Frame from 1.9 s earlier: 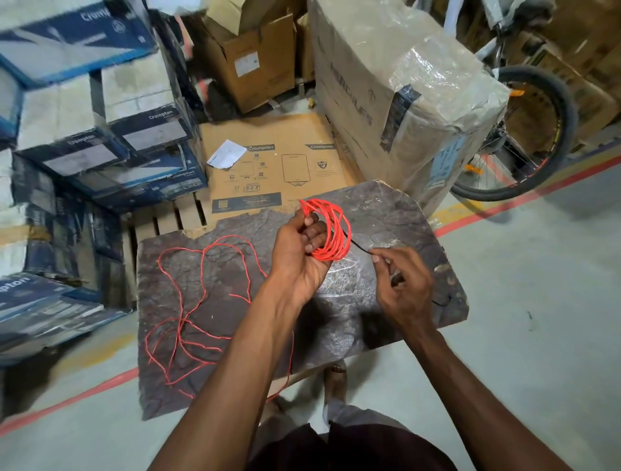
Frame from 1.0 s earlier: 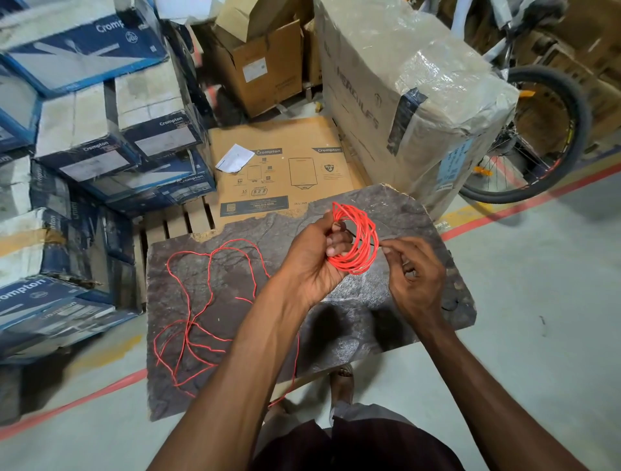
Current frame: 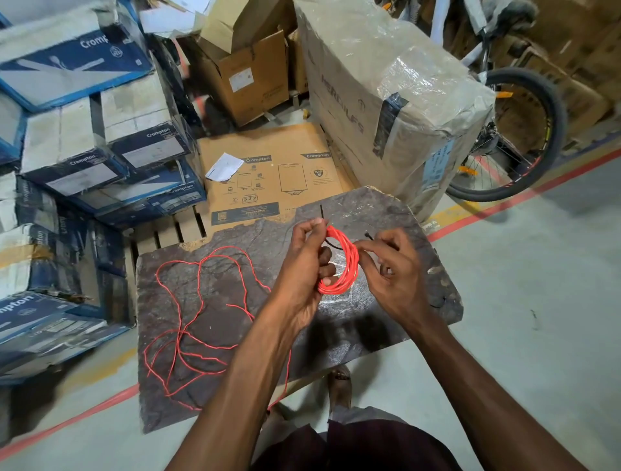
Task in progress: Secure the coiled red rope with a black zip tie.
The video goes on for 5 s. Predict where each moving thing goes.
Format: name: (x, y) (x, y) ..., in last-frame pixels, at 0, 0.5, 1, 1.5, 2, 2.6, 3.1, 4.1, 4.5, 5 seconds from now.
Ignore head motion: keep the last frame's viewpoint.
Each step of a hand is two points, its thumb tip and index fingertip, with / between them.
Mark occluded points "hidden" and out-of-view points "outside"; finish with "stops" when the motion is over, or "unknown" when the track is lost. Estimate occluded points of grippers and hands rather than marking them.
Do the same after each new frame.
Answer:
red rope: (340, 260) (338, 280) (333, 293) (331, 274) (330, 273) (333, 281) (335, 279) (335, 274) (338, 277) (332, 276)
black zip tie: (336, 247) (349, 252) (350, 256) (346, 246) (346, 246) (350, 254) (353, 253) (354, 247) (356, 249) (350, 248)
left hand: (322, 221)/(327, 231) (332, 237)/(339, 247) (345, 252)/(341, 256) (349, 235)/(341, 253) (352, 235)/(342, 253) (356, 242)/(348, 252) (358, 239)/(358, 248) (356, 233)/(361, 239) (359, 237)/(363, 242) (353, 235)/(356, 243)
right hand: (362, 251)/(356, 242) (367, 238)/(374, 225) (372, 232)/(365, 222) (370, 219)/(364, 205) (368, 218)/(360, 210) (372, 226)/(363, 218) (374, 227)/(365, 217) (373, 219)/(364, 212) (373, 220)/(365, 213) (367, 218)/(358, 208)

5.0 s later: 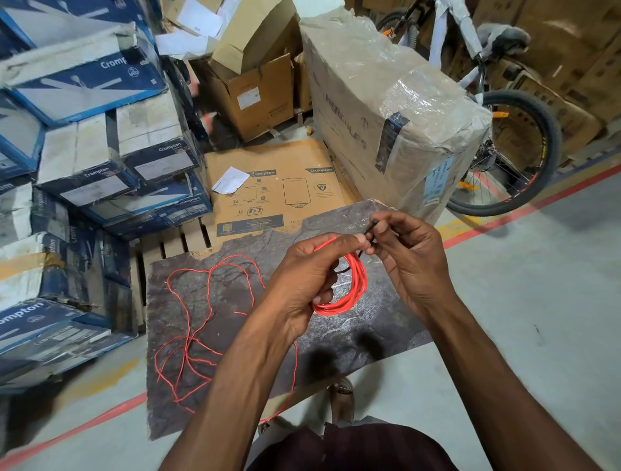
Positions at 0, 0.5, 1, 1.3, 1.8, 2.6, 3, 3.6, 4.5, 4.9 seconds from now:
red rope: (343, 279) (324, 277) (302, 283) (290, 290) (286, 299) (275, 308) (281, 309) (274, 306) (264, 301) (268, 303)
black zip tie: (361, 253) (344, 250) (326, 238) (315, 234) (311, 240) (302, 246) (299, 248) (294, 250) (288, 242) (294, 250)
left hand: (363, 241)/(367, 249) (345, 240)/(347, 243) (320, 226)/(328, 245) (284, 219)/(312, 244) (286, 239)/(288, 258) (280, 261)/(265, 278) (282, 270)/(271, 275) (281, 252)/(281, 263) (283, 258)/(266, 269) (289, 269)/(264, 287)
right hand: (376, 225)/(369, 216) (363, 223)/(350, 214) (336, 217)/(336, 227) (341, 204)/(341, 217) (342, 193)/(340, 205) (331, 218)/(328, 228) (329, 209)/(325, 221) (325, 186)/(321, 199) (306, 185)/(289, 211) (308, 182)/(301, 215)

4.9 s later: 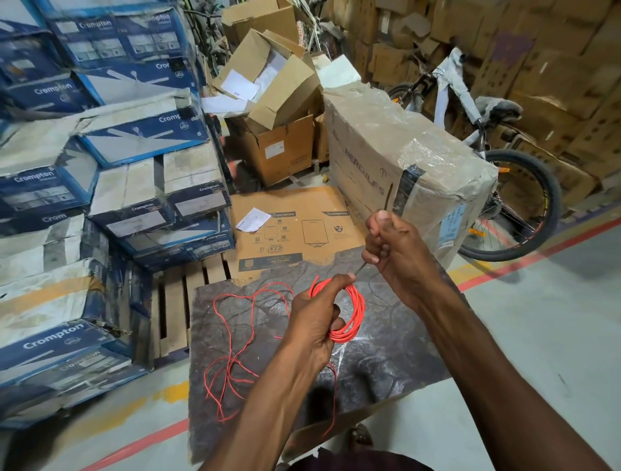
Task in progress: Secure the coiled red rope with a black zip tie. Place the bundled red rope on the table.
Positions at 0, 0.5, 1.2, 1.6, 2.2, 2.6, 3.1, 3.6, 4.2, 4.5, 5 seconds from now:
red rope: (342, 310) (346, 301) (379, 270) (394, 264) (398, 255) stops
black zip tie: (363, 266) (365, 258) (382, 244) (393, 242) stops
left hand: (355, 284)/(339, 296) (357, 273)/(346, 282) (353, 249)/(365, 260) (369, 250)/(388, 255) (381, 247)/(388, 255) (382, 247)/(379, 254) (375, 231)/(374, 253) (331, 271)/(337, 284) (244, 337)/(236, 325) (226, 373)/(213, 339) (234, 395)/(210, 351)
right hand: (377, 211)/(374, 236) (387, 204)/(378, 225) (390, 263)/(391, 247) (402, 259)/(400, 247) (402, 248)/(399, 241) (403, 251)/(397, 246) (407, 238)/(403, 244) (357, 266)/(352, 261) (285, 318)/(286, 301) (271, 342)/(277, 321) (269, 361)/(275, 338)

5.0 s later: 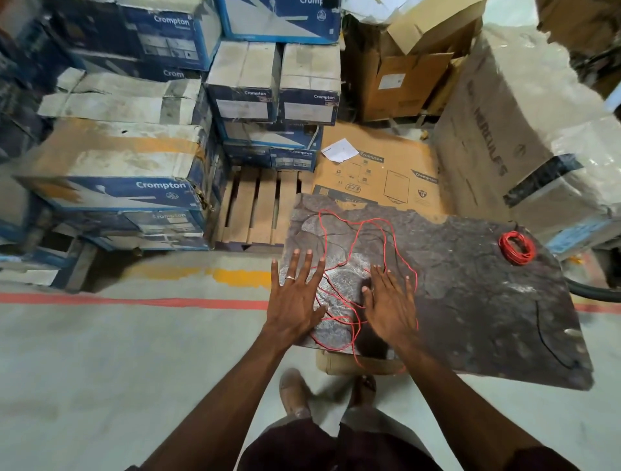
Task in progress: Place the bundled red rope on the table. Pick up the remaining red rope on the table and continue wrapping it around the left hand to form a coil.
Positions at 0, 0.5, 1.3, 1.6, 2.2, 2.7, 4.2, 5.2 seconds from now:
red rope: (347, 286) (352, 285) (353, 285) (354, 280) (353, 280) (354, 279) (354, 278) (357, 274)
left hand: (328, 304)/(320, 256) (318, 294)/(319, 265) (305, 277)/(305, 263) (316, 263)/(319, 266) (327, 255)/(330, 242) (321, 239)/(324, 231) (326, 241)/(328, 241) (321, 245)/(325, 235)
right hand: (368, 289)/(374, 271) (381, 294)/(387, 300) (368, 300)/(365, 305) (346, 294)/(346, 287) (370, 238)/(364, 241) (383, 255)/(379, 249) (412, 262)/(405, 268) (409, 254)/(407, 249)

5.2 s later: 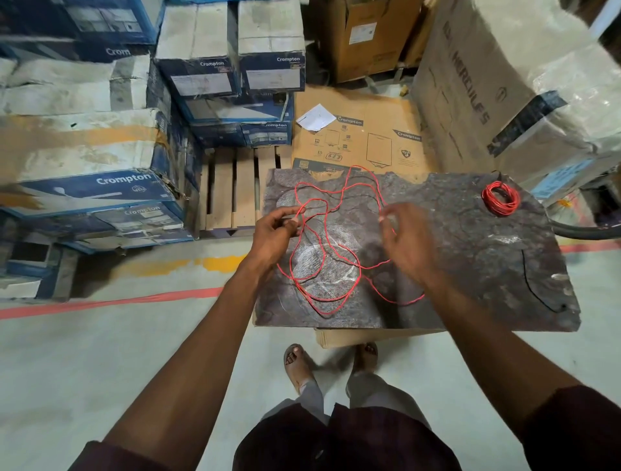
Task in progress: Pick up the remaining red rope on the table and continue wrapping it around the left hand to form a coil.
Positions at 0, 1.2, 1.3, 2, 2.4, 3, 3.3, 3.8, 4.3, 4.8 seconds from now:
red rope: (338, 248) (368, 230) (377, 230) (438, 237) (425, 216) (422, 212) (448, 205) (471, 197) (418, 211) (435, 220)
left hand: (294, 223)/(297, 211) (310, 226)/(280, 198) (337, 201)/(336, 166) (511, 139)/(544, 155) outside outside (530, 8)/outside outside outside (483, 89)/(500, 45)
right hand: (386, 221)/(385, 215) (435, 205)/(433, 211) (445, 196)/(444, 202) (502, 84)/(481, 108) (494, 125)/(477, 140) (494, 191)/(484, 183) outside outside (474, 151)/(468, 172) (561, 122)/(534, 125)

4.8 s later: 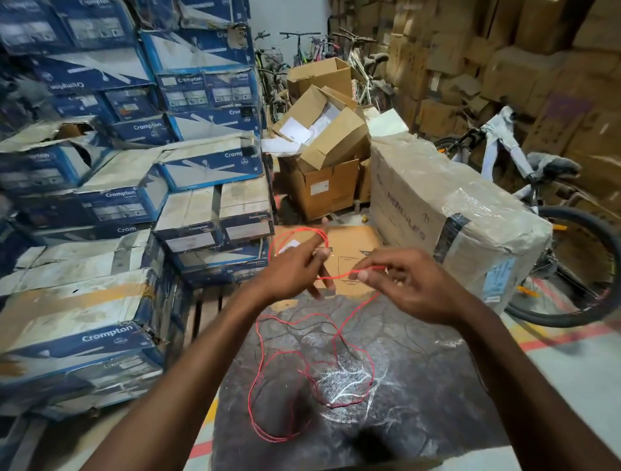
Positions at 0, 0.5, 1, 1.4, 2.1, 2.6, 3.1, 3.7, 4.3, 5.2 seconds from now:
red rope: (312, 345) (324, 340) (319, 333) (311, 338) (316, 315) (338, 311) (316, 264) (332, 296) (320, 307) (253, 235)
left hand: (330, 251)/(336, 224) (327, 245)/(320, 268) (287, 162)/(292, 178) (260, 164)/(272, 152) (305, 271)/(356, 288) (313, 260)/(368, 255) (300, 202)/(307, 185) (348, 284)/(354, 271) (327, 291)/(365, 297) (238, 193)/(256, 182)
right hand: (357, 272)/(350, 274) (360, 219)/(358, 219) (328, 260)/(325, 283) (337, 296)/(341, 309) (362, 248)/(368, 258) (377, 244)/(368, 219) (332, 308)/(327, 321) (366, 282)/(365, 272) (366, 246)/(365, 244) (358, 351)/(366, 359)

